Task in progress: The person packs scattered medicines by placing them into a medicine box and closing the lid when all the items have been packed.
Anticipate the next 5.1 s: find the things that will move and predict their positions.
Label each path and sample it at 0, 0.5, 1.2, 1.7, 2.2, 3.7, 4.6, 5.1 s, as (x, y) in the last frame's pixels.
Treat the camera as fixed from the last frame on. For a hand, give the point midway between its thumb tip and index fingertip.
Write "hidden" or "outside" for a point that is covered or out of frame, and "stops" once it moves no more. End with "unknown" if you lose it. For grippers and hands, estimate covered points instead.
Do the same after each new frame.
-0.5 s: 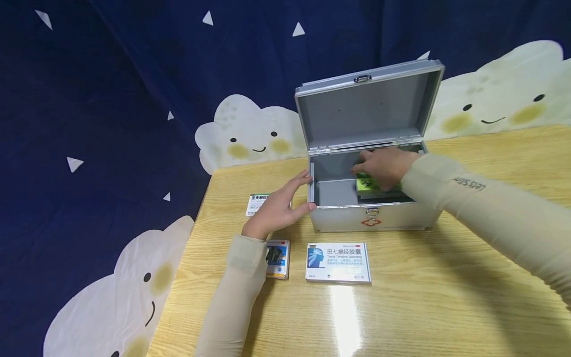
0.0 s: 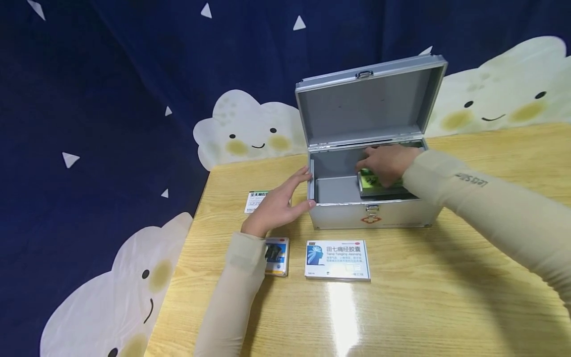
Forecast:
left hand: (316, 187) (316, 188) (316, 188) (317, 188) (316, 188) (298, 203) (291, 223) (296, 228)
right hand: (374, 175) (375, 174) (375, 166) (385, 172) (407, 170) (443, 178) (439, 182) (437, 181)

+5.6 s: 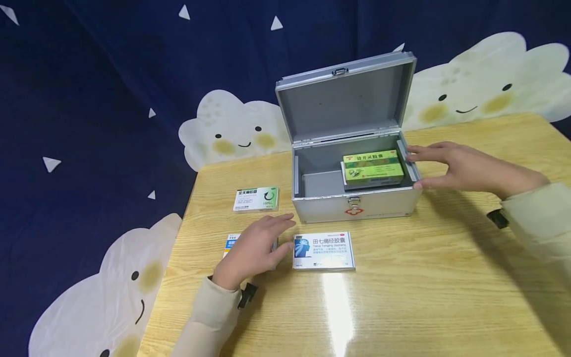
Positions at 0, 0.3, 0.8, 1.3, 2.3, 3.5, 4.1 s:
left hand: (298, 234) (307, 243) (319, 251) (318, 256) (317, 251) (316, 252) (313, 247)

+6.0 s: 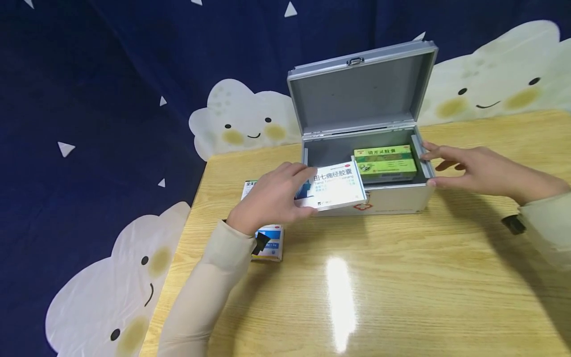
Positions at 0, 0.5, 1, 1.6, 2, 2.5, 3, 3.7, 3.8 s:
white medicine box with blue head picture: (328, 188) (335, 169) (351, 156) (369, 137) (374, 137) (378, 148) (384, 148) (381, 156) (381, 155)
left hand: (319, 190) (325, 172) (341, 157) (356, 140) (361, 140) (368, 151) (373, 157) stops

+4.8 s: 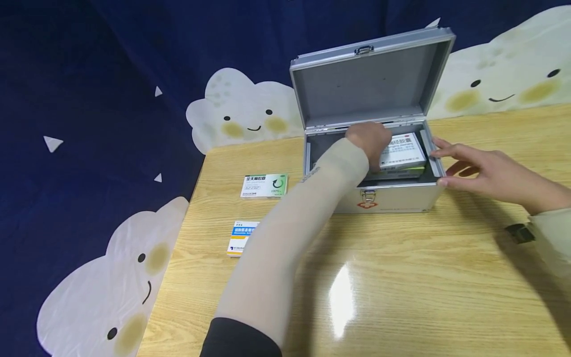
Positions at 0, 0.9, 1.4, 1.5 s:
left hand: (378, 160) (383, 157) (392, 145) (394, 142)

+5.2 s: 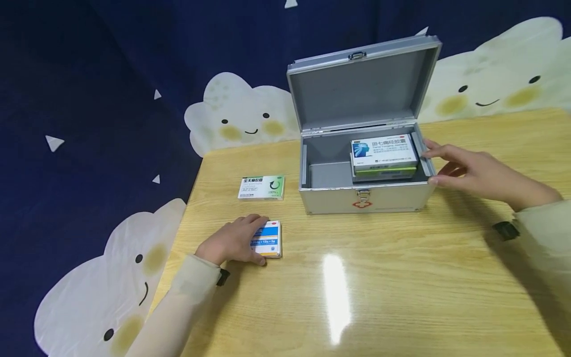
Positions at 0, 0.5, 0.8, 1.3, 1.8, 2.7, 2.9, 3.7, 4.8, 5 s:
blue, white and orange medicine box: (256, 240) (258, 239) (257, 238) (258, 238) (259, 237) (257, 226) (256, 221) (269, 191) (309, 155) (313, 152)
left hand: (271, 239) (268, 238) (266, 238) (269, 237) (269, 236) (268, 221) (267, 216) (278, 188) (324, 147) (330, 142)

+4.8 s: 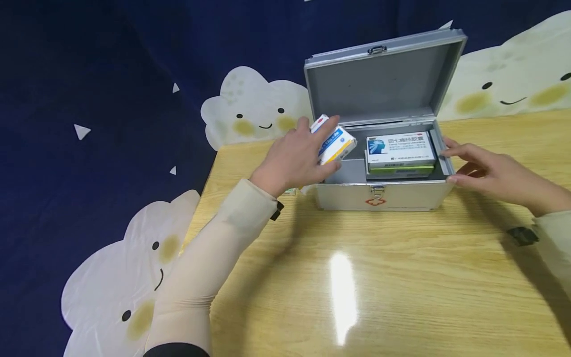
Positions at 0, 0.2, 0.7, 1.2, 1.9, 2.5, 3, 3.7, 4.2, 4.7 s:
blue, white and orange medicine box: (325, 151) (329, 147) (339, 138) (355, 136) (353, 149) (354, 158) (358, 162) (354, 166) (353, 172) (354, 177)
left hand: (340, 142) (345, 138) (349, 117) (362, 112) (361, 136) (359, 151) (359, 152) (360, 154) (362, 159) (362, 163)

